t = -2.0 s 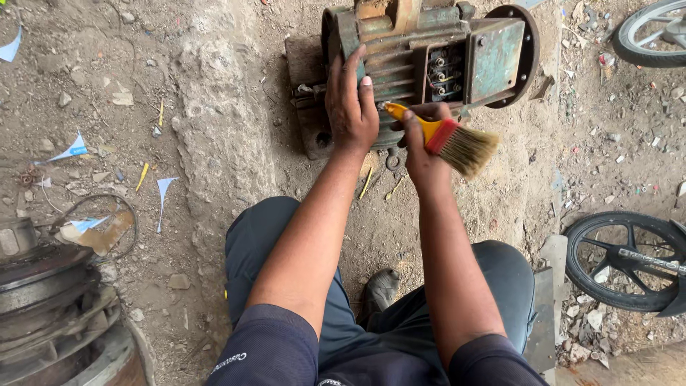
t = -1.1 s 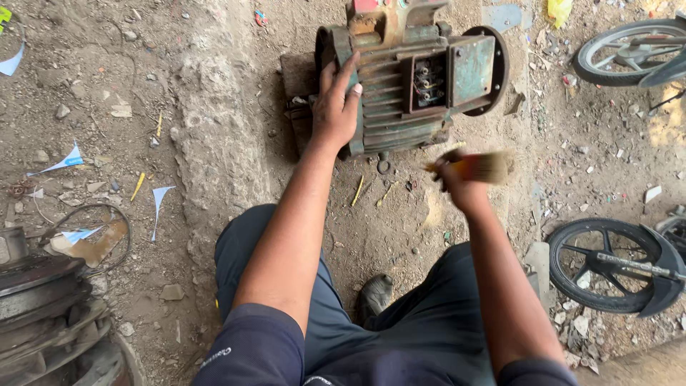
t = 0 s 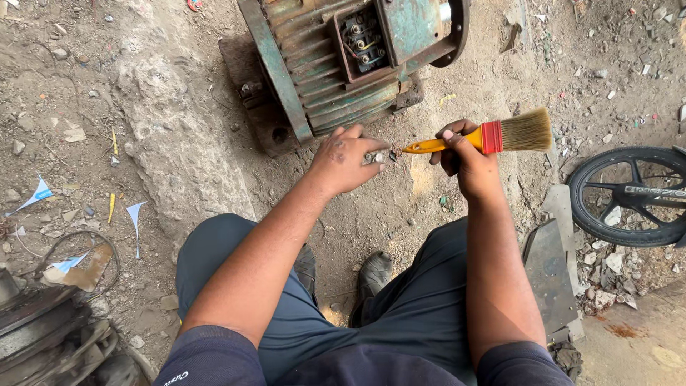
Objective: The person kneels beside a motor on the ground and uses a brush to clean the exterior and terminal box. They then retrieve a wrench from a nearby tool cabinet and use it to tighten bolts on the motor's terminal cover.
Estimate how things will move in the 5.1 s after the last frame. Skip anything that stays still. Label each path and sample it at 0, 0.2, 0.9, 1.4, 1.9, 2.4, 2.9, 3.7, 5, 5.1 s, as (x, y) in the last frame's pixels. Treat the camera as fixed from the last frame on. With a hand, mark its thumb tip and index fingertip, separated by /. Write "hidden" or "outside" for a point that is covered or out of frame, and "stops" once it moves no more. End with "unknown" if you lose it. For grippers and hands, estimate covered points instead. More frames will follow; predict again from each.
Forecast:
yellow-handled paintbrush with red band: (488, 137) (486, 140) (506, 147) (475, 153) (371, 110) (375, 117) (384, 111) (388, 71) (365, 99) (372, 82)
left hand: (378, 168)/(384, 153) (384, 159)/(389, 155) (397, 204)/(402, 171) (343, 120)/(329, 113) (301, 83)/(263, 32) (305, 80)/(260, 33) (303, 81)/(261, 32) (302, 69)/(272, 31) (290, 65)/(269, 33) (291, 66)/(269, 34)
right hand: (448, 133)/(445, 135) (446, 135)/(444, 138) (466, 135)/(466, 136) (434, 145)/(439, 141) (349, 93)/(359, 79) (348, 91)/(359, 77) (352, 92)/(360, 80) (357, 70)/(360, 65) (389, 106)/(387, 97) (388, 86)/(389, 82)

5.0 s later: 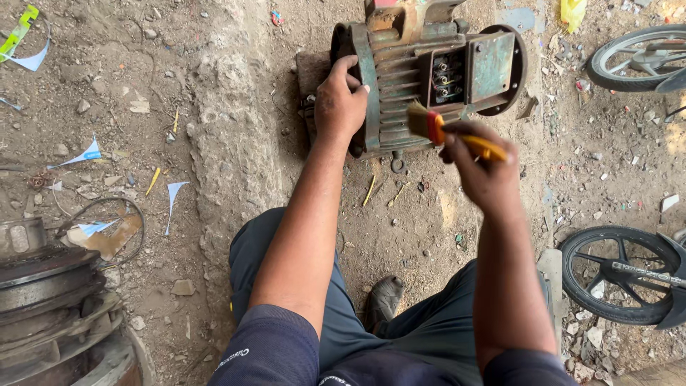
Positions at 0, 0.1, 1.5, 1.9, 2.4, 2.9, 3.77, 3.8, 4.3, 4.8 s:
yellow-handled paintbrush with red band: (437, 128) (447, 115) (406, 122) (437, 144) (426, 127) (409, 148) (446, 128) (455, 128) (393, 140) (391, 149)
right hand: (458, 137)/(456, 130) (461, 120)/(463, 117) (438, 126)/(435, 129) (452, 150)/(452, 153) (424, 131)/(425, 135) (427, 155)/(433, 156) (438, 123)/(439, 129) (435, 126)/(436, 129) (405, 141)/(408, 137) (396, 152)/(403, 148)

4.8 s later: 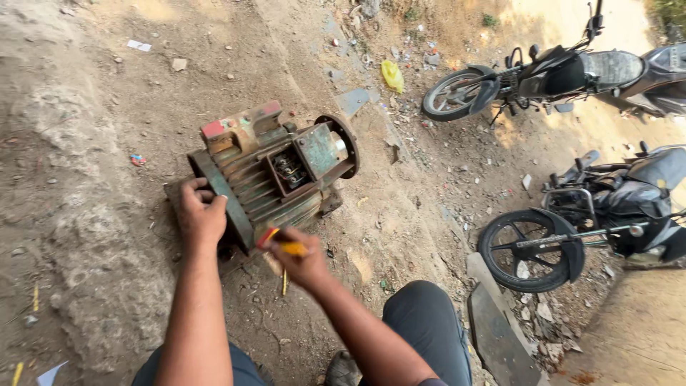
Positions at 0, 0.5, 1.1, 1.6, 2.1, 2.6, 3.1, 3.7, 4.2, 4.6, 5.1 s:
yellow-handled paintbrush with red band: (271, 239) (303, 198) (255, 174) (278, 186) (272, 215) (320, 162) (270, 131) (226, 161) (240, 159) (261, 114) (279, 137)
left hand: (225, 192)/(205, 177) (225, 193)/(204, 177) (228, 192)/(207, 175) (232, 192)/(211, 176) (232, 193)/(212, 178) (229, 195)/(210, 180) (228, 190)/(213, 188) (229, 196)/(212, 191) stops
right hand: (276, 240)/(282, 234) (310, 202)/(309, 202) (241, 163)/(260, 169) (276, 175)/(286, 183) (298, 212)/(297, 209) (338, 158)/(337, 151) (259, 135)/(253, 126) (232, 156)/(231, 151) (249, 146)/(243, 142) (247, 139)/(252, 137) (278, 128)/(276, 130)

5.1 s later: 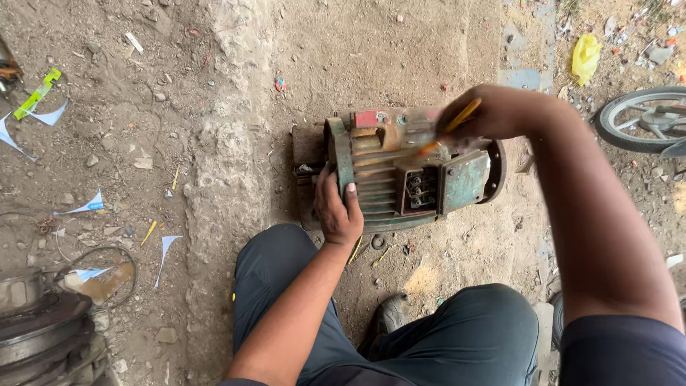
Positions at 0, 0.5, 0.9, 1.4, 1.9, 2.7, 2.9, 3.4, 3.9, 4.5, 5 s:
yellow-handled paintbrush with red band: (432, 145) (431, 134) (495, 114) (472, 132) (455, 115) (437, 120) (435, 118) (425, 117) (449, 120) (469, 115) (464, 122)
left hand: (350, 185)/(338, 168) (352, 181)/(340, 164) (352, 178)/(339, 162) (352, 175)/(340, 160) (350, 175)/(337, 160) (347, 173)/(334, 158) (346, 171)/(333, 158) (343, 172)/(331, 159) (341, 172)/(330, 160) (344, 173)/(333, 158) (348, 175)/(334, 162)
right hand: (437, 136)/(432, 132) (463, 120)/(459, 118) (470, 122)/(473, 117) (465, 130)/(465, 126) (447, 106)/(456, 109) (432, 120)/(434, 117) (430, 115)/(435, 116) (438, 105)/(445, 109) (450, 111)/(459, 113) (465, 102)/(469, 104) (485, 119)/(479, 117)

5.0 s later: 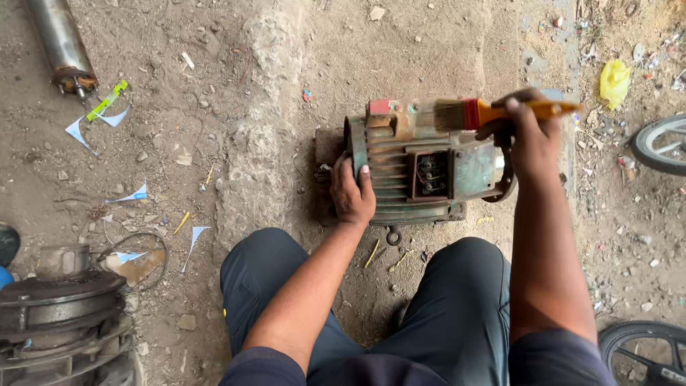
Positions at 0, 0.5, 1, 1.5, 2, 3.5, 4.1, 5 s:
yellow-handled paintbrush with red band: (475, 114) (399, 132) (411, 120) (383, 116) (401, 139) (418, 133) (409, 138) (442, 132)
left hand: (365, 167)/(353, 156) (372, 163)/(359, 152) (379, 161)/(363, 148) (380, 164)/(362, 146) stops
right hand: (494, 110)/(489, 109) (392, 139)/(393, 135) (429, 103)/(423, 105) (396, 106)/(399, 106) (397, 157)/(401, 144) (429, 136)/(426, 129) (415, 141)/(415, 136) (473, 128)/(455, 127)

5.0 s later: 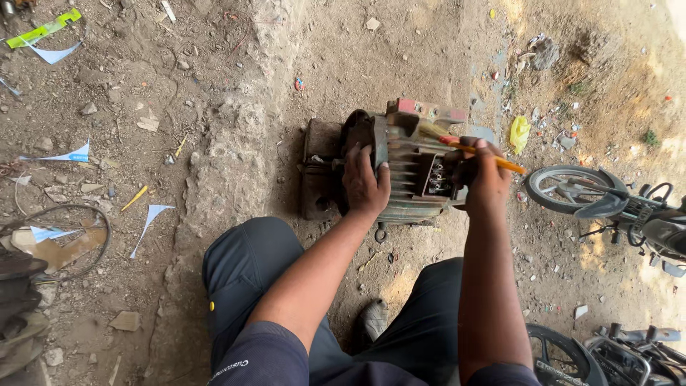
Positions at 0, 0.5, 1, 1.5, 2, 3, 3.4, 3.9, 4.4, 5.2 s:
yellow-handled paintbrush with red band: (451, 140) (420, 135) (427, 125) (391, 107) (400, 119) (396, 177) (372, 237) (405, 252) (447, 182) (438, 195)
left hand: (384, 164)/(368, 144) (385, 162)/(369, 143) (377, 167)/(362, 147) (364, 171)/(353, 150) (378, 172)/(336, 142) (348, 136)/(332, 119) (383, 174)/(348, 115) (382, 172)/(350, 122) (378, 160)/(354, 140) (366, 165)/(345, 146)
right hand: (483, 141)/(462, 138) (447, 121)/(433, 122) (442, 124)/(442, 118) (391, 99)/(395, 94) (408, 104)/(408, 103) (406, 208)/(410, 203) (386, 273)/(388, 265) (410, 270)/(411, 261) (456, 191)/(456, 189) (445, 191)/(446, 188)

